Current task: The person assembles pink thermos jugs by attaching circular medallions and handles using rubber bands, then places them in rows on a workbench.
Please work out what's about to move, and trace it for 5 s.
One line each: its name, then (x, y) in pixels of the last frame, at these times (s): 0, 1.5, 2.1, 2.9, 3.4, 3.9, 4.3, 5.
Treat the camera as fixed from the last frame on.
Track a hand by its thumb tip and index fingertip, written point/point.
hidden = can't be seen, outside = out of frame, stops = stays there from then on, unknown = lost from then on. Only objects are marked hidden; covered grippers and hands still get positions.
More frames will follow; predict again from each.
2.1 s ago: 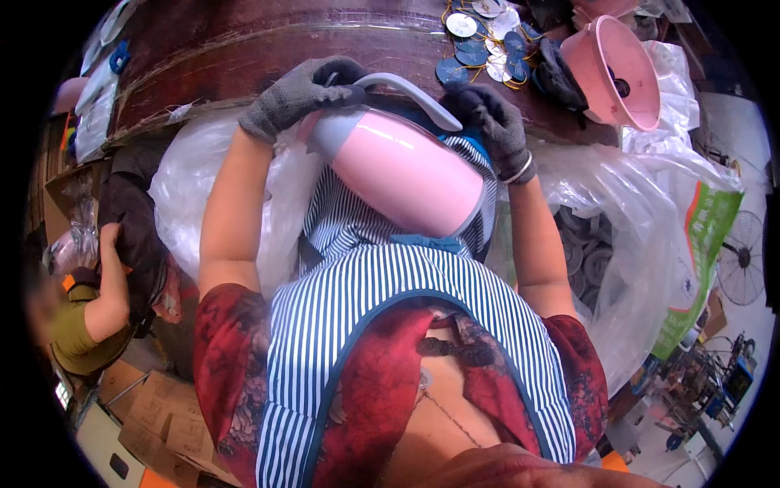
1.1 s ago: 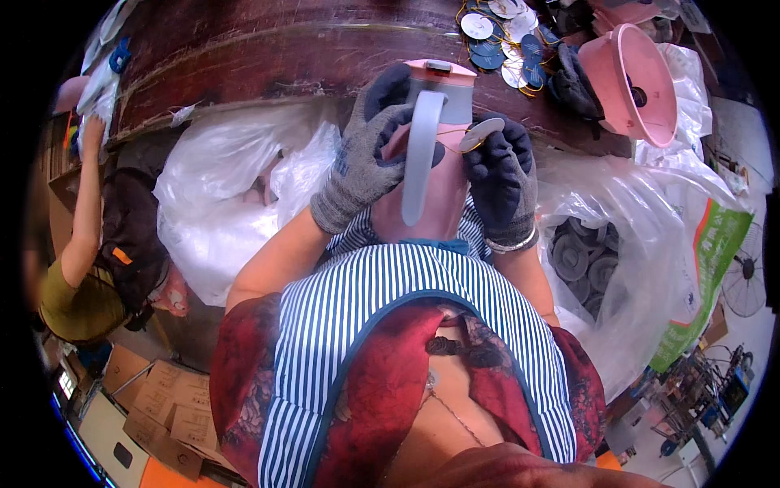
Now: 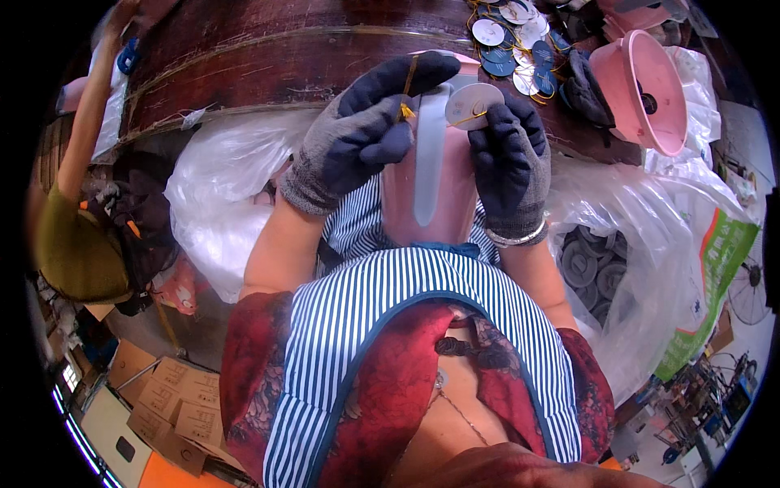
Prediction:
pink thermos jug: (431, 165) (433, 172) (197, 64) (135, 37) (91, 241) stops
round tag with elastic band: (474, 106) (363, 114) (160, 62) hidden hidden hidden hidden hidden
left hand: (395, 101)/(425, 66) (359, 110)/(353, 97) (232, 102)/(226, 80) (151, 42)/(141, 58) outside unknown
right hand: (505, 112)/(496, 100) (437, 119)/(435, 83) (483, 155)/(490, 119) (593, 268)/(603, 265) (573, 244)/(581, 241) (568, 215)/(575, 214) (565, 215)/(572, 212) (578, 232)/(585, 227)

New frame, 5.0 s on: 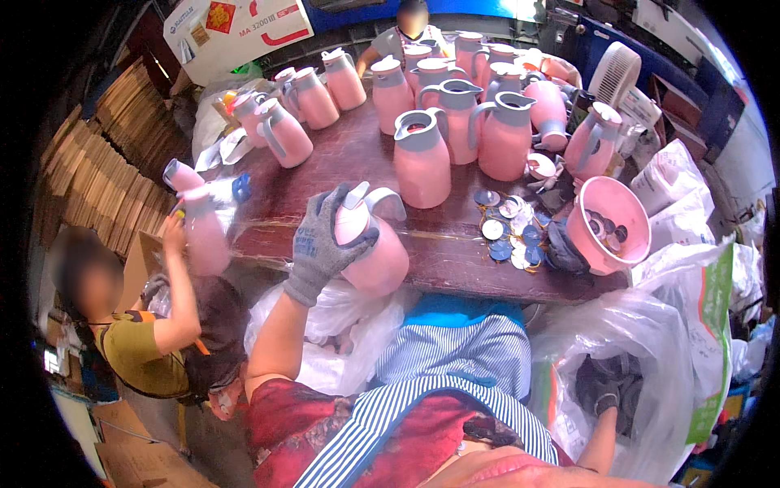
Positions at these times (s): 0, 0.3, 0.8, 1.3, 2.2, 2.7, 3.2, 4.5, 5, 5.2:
pink thermos jug: (369, 248) (365, 271) (393, 306) (410, 311) (415, 317) (436, 320) (431, 335) (430, 289) (436, 305) (437, 303)
round tag with elastic band: hidden hidden hidden hidden hidden hidden hidden (507, 259) (478, 285) (479, 287)
left hand: (374, 233)/(349, 182) (320, 243)/(301, 216) (313, 277)/(322, 268) (328, 298)/(320, 272) (338, 309)/(351, 298) (358, 308)/(362, 288) (371, 323)/(358, 281) (431, 296)/(425, 266) (453, 310)/(446, 282) (447, 306)/(442, 292)
right hand: (601, 378)/(609, 372) (601, 384)/(609, 379) (607, 383)/(616, 373) (592, 373)/(611, 364) (486, 355)/(501, 322) (493, 379)/(508, 308) (524, 328)/(485, 314) (523, 256)/(515, 250) (487, 287)/(473, 282) (492, 282)/(480, 279)

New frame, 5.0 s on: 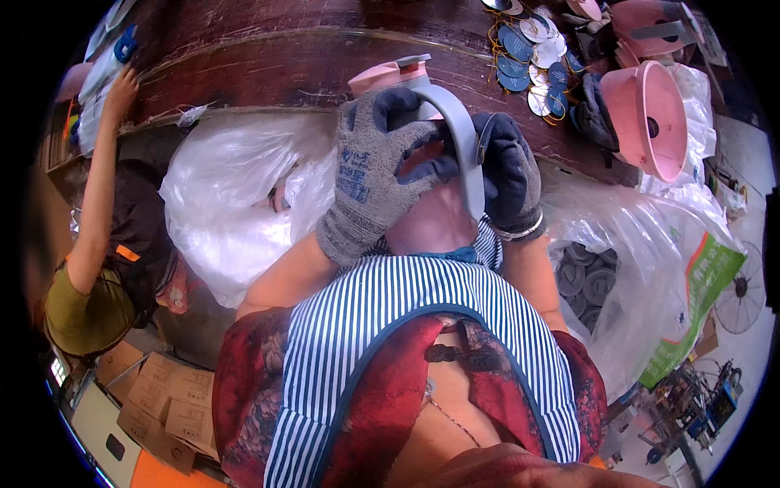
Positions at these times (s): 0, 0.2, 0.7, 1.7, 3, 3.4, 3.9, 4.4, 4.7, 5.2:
pink thermos jug: (420, 171) (423, 169) (426, 167) (419, 172) (418, 172) (418, 172) (418, 172) (404, 168) (407, 191) (164, 76)
round tag with elastic band: (485, 137) (486, 137) (486, 134) (483, 144) (470, 114) (459, 67) (441, 63) (306, 108) (235, 64) (154, 25)
left hand: (439, 168)/(431, 122) (431, 163)/(424, 140) (436, 164)/(427, 112) (431, 157)/(426, 130) (313, 106)/(361, 80) (428, 73)/(427, 31) (429, 86)/(443, 48) (314, 111)/(303, 89) (372, 146)/(388, 84) (179, 55)/(198, 16)
right hand: (503, 146)/(476, 129) (510, 139)/(487, 125) (496, 140)/(473, 130) (510, 139)/(483, 114) (489, 117)/(474, 97) (469, 71)/(469, 53) (471, 54)/(484, 33) (409, 140)/(393, 85) (410, 144)/(393, 110) (570, 220)/(575, 205)

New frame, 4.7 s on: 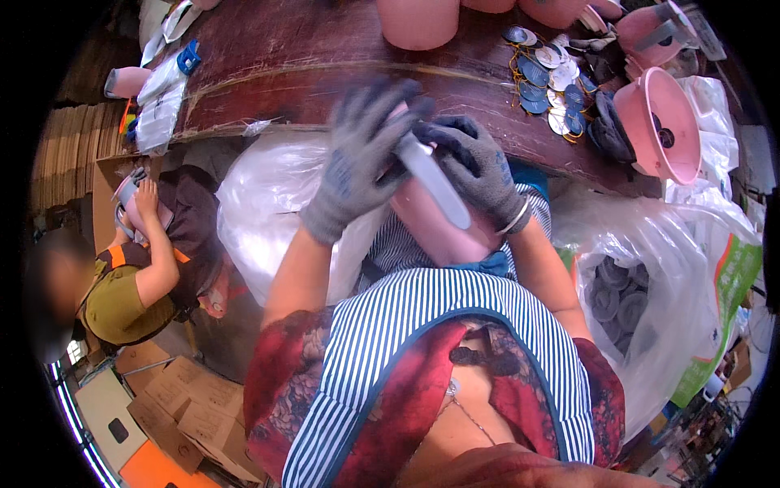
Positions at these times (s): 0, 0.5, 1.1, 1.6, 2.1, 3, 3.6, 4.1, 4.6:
pink thermos jug: (439, 195) (233, 91) (183, 60) stops
pink thermos jug: hidden outside outside outside (284, 60) (449, 174) (429, 197) (485, 204) (494, 225)
round tag with elastic band: (297, 86) (224, 46) (174, 25) (174, 25) (174, 25) hidden hidden hidden hidden
gray round jug base: hidden hidden hidden hidden hidden (574, 246) (530, 196) (563, 201) (578, 229)
left hand: (410, 161)/(420, 106) (247, 74)/(264, 44) outside outside (296, 11)/outside (345, 160)/(340, 138) (333, 184)/(336, 172) (364, 156)/(364, 144) (376, 177)/(365, 146)
right hand: (442, 159)/(427, 131) (596, 233)/(600, 218) (605, 239)/(609, 225) (583, 306)/(593, 297) (583, 282)/(590, 273) (595, 262)/(621, 234) (522, 223)/(533, 195) (570, 257)/(554, 204) (571, 246)/(560, 174)

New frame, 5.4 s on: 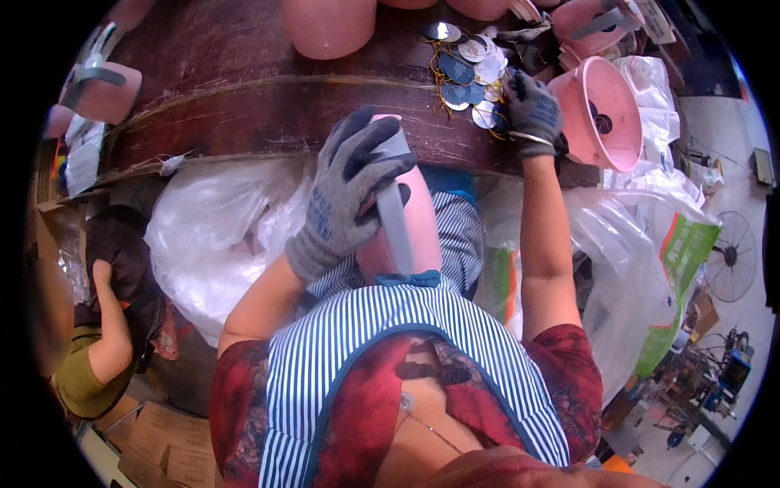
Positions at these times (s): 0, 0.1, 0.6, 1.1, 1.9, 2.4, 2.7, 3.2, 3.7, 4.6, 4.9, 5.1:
pink thermos jug: (396, 207) (388, 195) (368, 202) (381, 216) (381, 216) (368, 204) (373, 215) (380, 241) (144, 72) (141, 59) stops
lidless pink thermos jug: (329, 24) (329, 24) (329, 24) (329, 24) (329, 24) (329, 24) (329, 24) (329, 24) (329, 24) (276, 77) (255, 149) (316, 185)
round tag with elastic band: (512, 83) (519, 86) (439, 160) (444, 172) (381, 144) (305, 159) (306, 155) hidden hidden hidden hidden hidden
gray round jug base: hidden hidden hidden hidden hidden hidden hidden hidden hidden hidden (530, 235) (467, 218)
left hand: (397, 192)/(411, 162) (389, 197)/(391, 162) (386, 200)/(361, 167) (351, 203)/(355, 185) (387, 169)/(396, 111) (308, 159)/(300, 141) (313, 157)/(302, 148) (340, 181)/(366, 154) (147, 94)/(147, 66) (214, 52)/(221, 15) (148, 190)/(162, 163) (210, 213)/(226, 187)
right hand: (507, 84)/(517, 74) (533, 89)/(540, 74) (455, 163)/(443, 148) (460, 175)/(448, 158) (405, 148)/(420, 108) (379, 196)/(350, 172) (378, 202)/(336, 177) (476, 205)/(483, 175) (543, 271)/(553, 263) (548, 259)/(560, 253) (528, 269)/(534, 257) (444, 238)/(461, 217)

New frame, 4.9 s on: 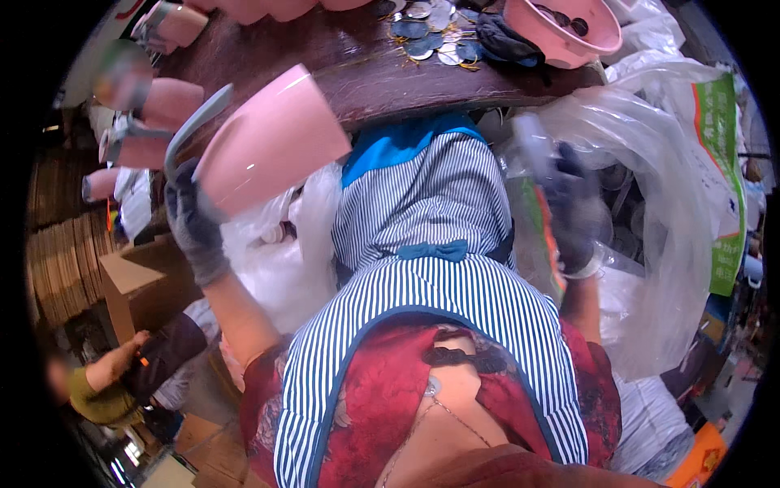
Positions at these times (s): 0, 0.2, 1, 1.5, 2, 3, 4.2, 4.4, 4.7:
lidless pink thermos jug: (268, 144) (321, 163) (371, 168) (371, 181) (389, 159) (378, 135) (365, 141) stops
round tag with elastic band: hidden hidden hidden hidden hidden outside (380, 79) (358, 88) (370, 85)
gray round jug base: (534, 149) (474, 157) (455, 134) (464, 158) (505, 146) hidden hidden hidden hidden
left hand: (184, 179)/(194, 163) (230, 185)/(244, 169) (271, 182)/(293, 168) (278, 172)/(293, 156) (300, 181)/(283, 141) (384, 129)/(356, 97) (351, 107)/(351, 72) (378, 109)/(368, 64) (347, 91)/(345, 71)
right hand: (544, 185)/(548, 173) (459, 183)/(467, 157) (468, 184)/(464, 128) (467, 234)/(466, 162) (450, 187)/(443, 159) (445, 9)/outside (394, 87)/(379, 43) (365, 90)/(353, 53) (406, 73)/(407, 52)

